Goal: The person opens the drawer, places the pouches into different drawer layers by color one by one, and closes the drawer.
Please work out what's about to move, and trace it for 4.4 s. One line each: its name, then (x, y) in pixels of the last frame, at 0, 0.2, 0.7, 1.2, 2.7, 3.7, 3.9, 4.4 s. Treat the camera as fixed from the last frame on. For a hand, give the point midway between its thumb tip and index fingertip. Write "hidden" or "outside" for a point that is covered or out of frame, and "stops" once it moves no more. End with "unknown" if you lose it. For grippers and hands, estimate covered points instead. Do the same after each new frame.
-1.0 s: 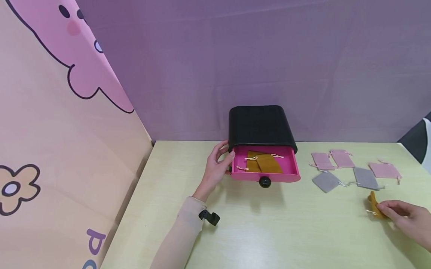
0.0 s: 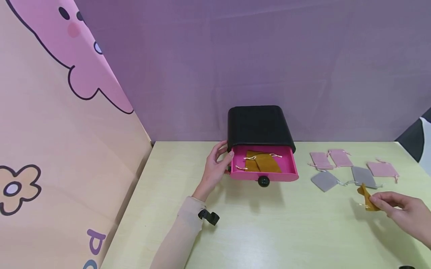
mustard velvet drawstring pouch: (368, 199) (367, 197) (362, 192) (357, 188) (331, 177) (316, 167) (310, 164) (295, 161)
right hand: (375, 195) (374, 194) (367, 193) (363, 189) (341, 177) (325, 168) (319, 165) (303, 162)

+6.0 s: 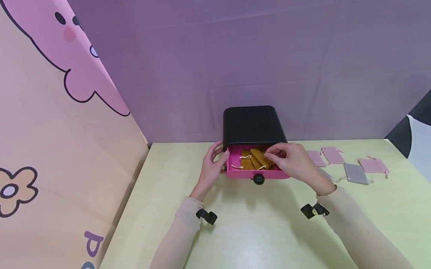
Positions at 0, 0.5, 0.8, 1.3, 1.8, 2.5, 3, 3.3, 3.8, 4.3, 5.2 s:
pink drawer with black knob: (259, 164) (259, 164) (259, 164) (259, 164) (259, 164) (259, 163) (258, 161) (257, 159) (257, 157) (257, 155) (256, 154)
right hand: (272, 156) (276, 156) (279, 157) (274, 172) (264, 181) (265, 178) (265, 175) (264, 172) (264, 169) (263, 165) (263, 158)

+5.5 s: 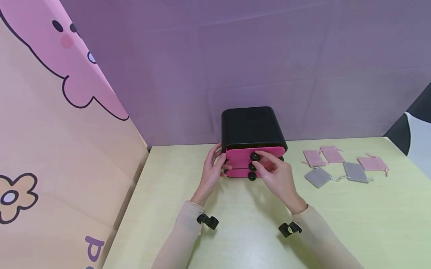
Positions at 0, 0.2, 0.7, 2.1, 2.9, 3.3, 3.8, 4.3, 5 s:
right hand: (261, 157) (261, 156) (260, 155) (261, 165) (260, 167) (260, 168) (260, 171) (261, 173) (262, 180)

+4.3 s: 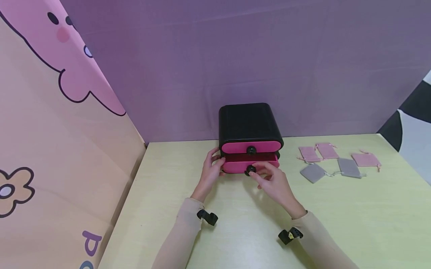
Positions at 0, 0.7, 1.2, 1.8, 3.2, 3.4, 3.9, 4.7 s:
right hand: (258, 169) (258, 176) (259, 178) (258, 183) (268, 181) (273, 177) (285, 173) (298, 171)

